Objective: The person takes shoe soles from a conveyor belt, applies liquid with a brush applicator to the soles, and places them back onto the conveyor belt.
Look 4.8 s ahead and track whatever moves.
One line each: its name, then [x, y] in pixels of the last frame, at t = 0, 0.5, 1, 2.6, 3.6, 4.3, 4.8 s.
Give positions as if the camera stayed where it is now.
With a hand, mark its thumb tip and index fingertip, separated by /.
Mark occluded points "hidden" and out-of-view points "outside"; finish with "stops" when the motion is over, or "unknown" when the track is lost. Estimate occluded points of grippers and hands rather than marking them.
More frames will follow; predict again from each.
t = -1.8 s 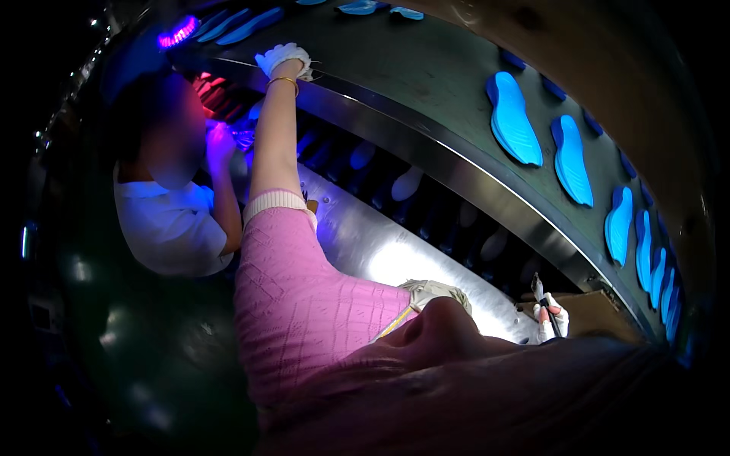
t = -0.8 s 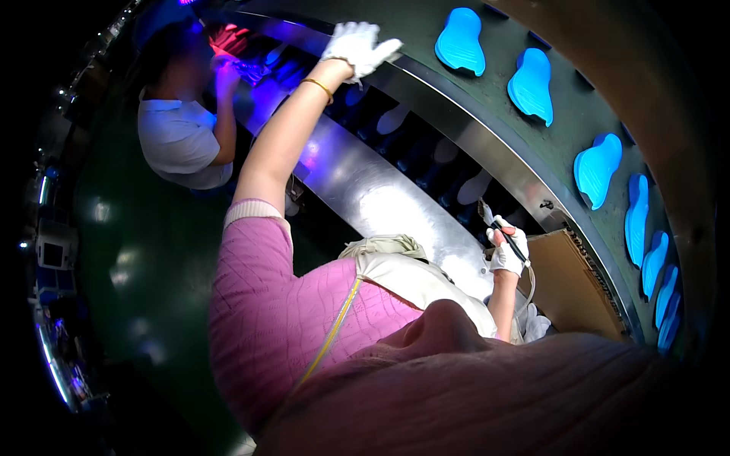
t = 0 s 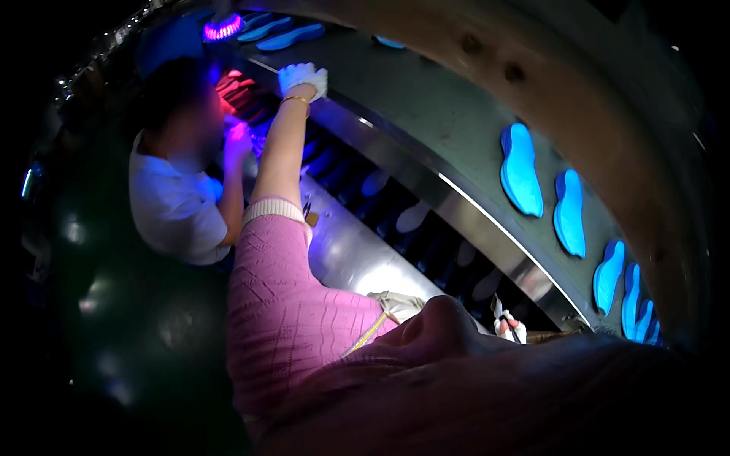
black-handled brush applicator with tube: [504, 319] [507, 317] [499, 321] [490, 309] [462, 338] [470, 336] [476, 325]
blue shoe sole: [290, 36] [290, 36] [290, 46] [457, 319] [461, 319] [473, 297] [481, 295]
left hand: [321, 74]/[311, 73] [272, 50]/[268, 35] [312, 66]/[309, 60] [449, 267]/[477, 277] [439, 284]/[459, 296] [423, 269]/[492, 273] [428, 271]/[491, 269]
right hand: [500, 322]/[508, 320] [507, 327]/[515, 326] [498, 309]/[504, 307] [480, 313]/[488, 313] [461, 340]/[466, 337] [466, 338]/[471, 333] [470, 331]/[478, 328]

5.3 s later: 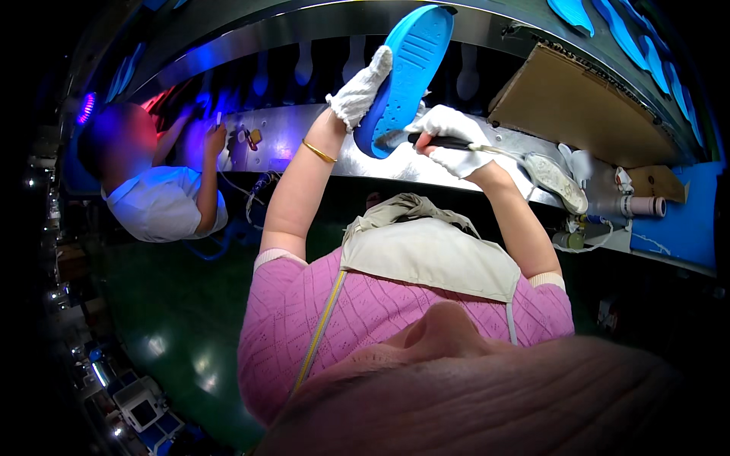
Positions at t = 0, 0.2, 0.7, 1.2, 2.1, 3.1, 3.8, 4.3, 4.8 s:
black-handled brush applicator with tube: [428, 140] [431, 133] [449, 134] [459, 120] [443, 148] [419, 154] [441, 158] [437, 158] [450, 132]
blue shoe sole: [405, 80] [401, 90] [389, 89] [399, 127] [391, 110] [373, 63] [383, 72] [420, 80] [428, 100]
left hand: [381, 55]/[419, 70] [396, 56]/[414, 76] [379, 58]/[404, 76] [376, 103]/[410, 100] [349, 83]/[412, 82] [331, 95]/[397, 62] [334, 69]/[405, 59] [384, 60]/[427, 75] [411, 74]/[428, 92]
right hand: [427, 152]/[428, 146] [424, 150]/[426, 145] [443, 143]/[446, 136] [450, 118]/[458, 113] [428, 161]/[434, 151] [417, 157]/[421, 150] [439, 167]/[445, 162] [430, 173]/[430, 166] [440, 154]/[443, 146]

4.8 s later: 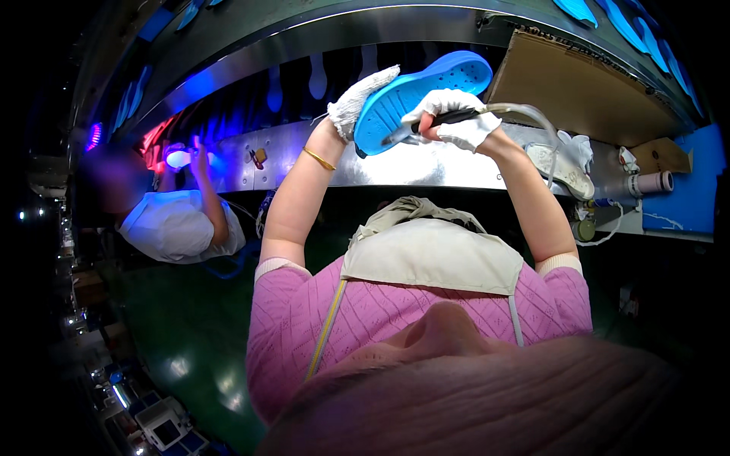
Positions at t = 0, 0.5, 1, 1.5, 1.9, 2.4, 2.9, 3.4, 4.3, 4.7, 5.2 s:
black-handled brush applicator with tube: [433, 121] [470, 85] [447, 113] [458, 96] [472, 45] [437, 32] [472, 86] [494, 114] [471, 99] [480, 105] [493, 112]
blue shoe sole: [417, 97] [417, 110] [401, 100] [394, 95] [393, 80] [389, 75] outside outside stops
blue shoe sole: [139, 90] [139, 90] [139, 90] [139, 90] [139, 90] [139, 90] [139, 90] [139, 90] [164, 76] [174, 72] [209, 49]
left hand: [391, 71]/[410, 87] [385, 86]/[432, 101] [364, 90]/[405, 93] [355, 94]/[397, 92] [345, 83]/[392, 75] [335, 67]/[399, 66] outside [197, 55]/[184, 51] [173, 86]/[168, 80] [202, 72]/[202, 65] [213, 54]/[210, 58]
right hand: [427, 143]/[427, 134] [462, 89]/[463, 84] [451, 130]/[449, 121] [464, 105]/[462, 102] [472, 58]/[468, 53] [431, 52]/[429, 43] [474, 98]/[481, 88] [490, 118]/[498, 110] [466, 97]/[475, 93] [471, 102]/[475, 100] [484, 110]/[488, 106]

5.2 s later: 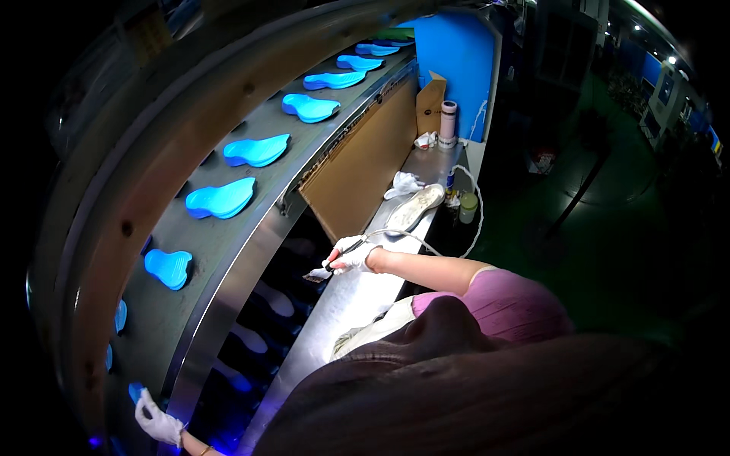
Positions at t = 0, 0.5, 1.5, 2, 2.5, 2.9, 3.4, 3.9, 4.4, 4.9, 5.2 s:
black-handled brush applicator with tube: [336, 260] [350, 251] [328, 296] [352, 316] [370, 308] [361, 316] [348, 311] [352, 315] [336, 296] [338, 275] [332, 267]
blue shoe sole: [137, 394] [292, 358] [338, 311] [335, 322] [340, 323] [301, 328] [286, 327] [304, 303] [305, 311] [298, 339] [340, 305]
left hand: [142, 396]/[142, 400] [207, 348]/[191, 329] [292, 339]/[301, 303] [279, 346]/[301, 310] [310, 351]/[328, 315] [278, 371]/[287, 303] [272, 373]/[280, 301] [276, 307]/[292, 289] [274, 294]/[289, 294] [254, 352]/[276, 317] [303, 324]/[312, 296]
right hand: [331, 266]/[330, 261] [349, 260]/[348, 254] [323, 301]/[319, 292] [352, 317]/[347, 311] [370, 313]/[366, 310] [358, 321]/[356, 318] [357, 317]/[351, 309] [359, 317]/[356, 314] [346, 303]/[343, 301] [339, 284]/[334, 275] [327, 278]/[327, 270]

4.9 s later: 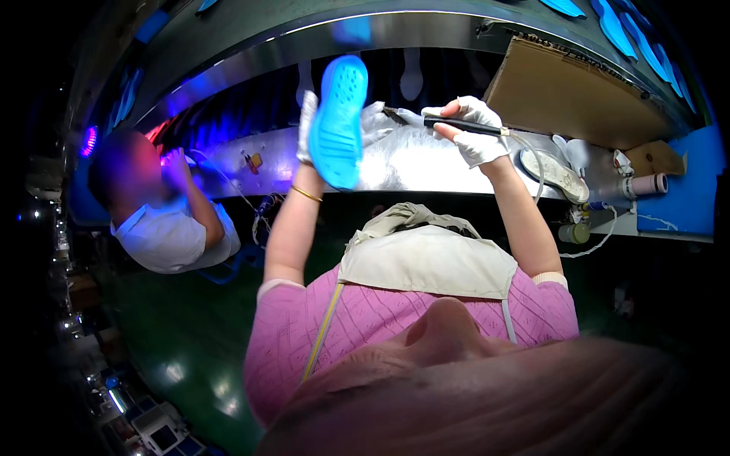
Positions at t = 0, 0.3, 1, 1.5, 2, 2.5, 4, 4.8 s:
black-handled brush applicator with tube: [443, 121] [446, 110] [421, 163] [438, 134] [424, 149] [411, 156] [485, 77] [457, 102]
blue shoe sole: [339, 121] [400, 141] [377, 119] [374, 111] [361, 87] [352, 79] [419, 106] [398, 95]
left hand: [305, 93]/[358, 88] [367, 116]/[404, 108] [330, 100]/[389, 88] [313, 112]/[386, 88] [315, 113]/[379, 78] [304, 100]/[366, 67] [386, 84]/[430, 99] [359, 91]/[399, 92]
right hand: [433, 127]/[440, 117] [432, 111]/[440, 106] [411, 165]/[413, 156] [427, 139]/[428, 133] [415, 152]/[417, 149] [407, 163]/[408, 157] [477, 72]/[480, 68] [462, 117]/[461, 114]

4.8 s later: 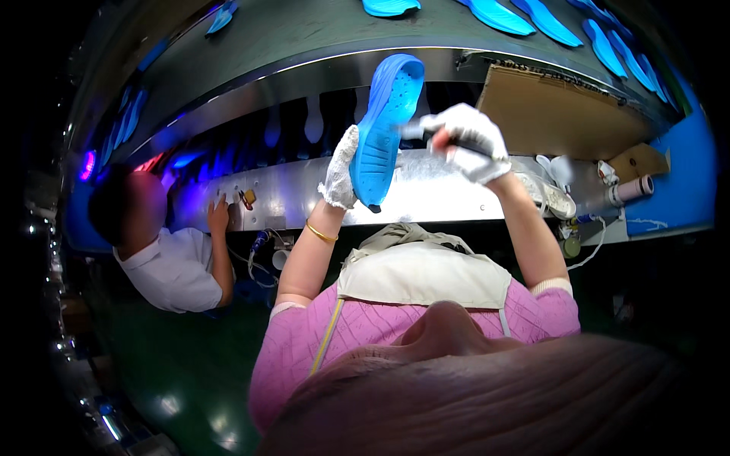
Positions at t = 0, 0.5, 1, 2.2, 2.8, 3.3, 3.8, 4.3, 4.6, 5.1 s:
black-handled brush applicator with tube: [439, 133] [424, 100] [422, 113] [475, 157] [445, 120] [426, 109] [449, 132] [421, 124] [419, 124] [441, 136]
blue shoe sole: [384, 130] [384, 127] [370, 124] [288, 22] stops
blue shoe sole: [135, 115] [135, 115] [135, 115] [135, 115] [135, 115] [135, 115] [135, 115] [140, 106] [165, 94] [350, 167]
left hand: [349, 128]/[386, 128] [343, 130]/[393, 124] [324, 133]/[377, 118] [212, 77]/[213, 77] [153, 118]/[145, 121] [135, 125]/[131, 126] [140, 131]/[133, 124] [151, 112]/[146, 109] [133, 112]/[145, 108] [300, 124]/[359, 112]
right hand: [445, 148]/[444, 145] [424, 112]/[426, 105] [410, 115]/[413, 112] [473, 163]/[480, 154] [458, 131]/[470, 127] [436, 118]/[445, 110] [446, 134]/[457, 127] [418, 128]/[425, 121] [415, 126]/[422, 119] [436, 139]/[444, 128]

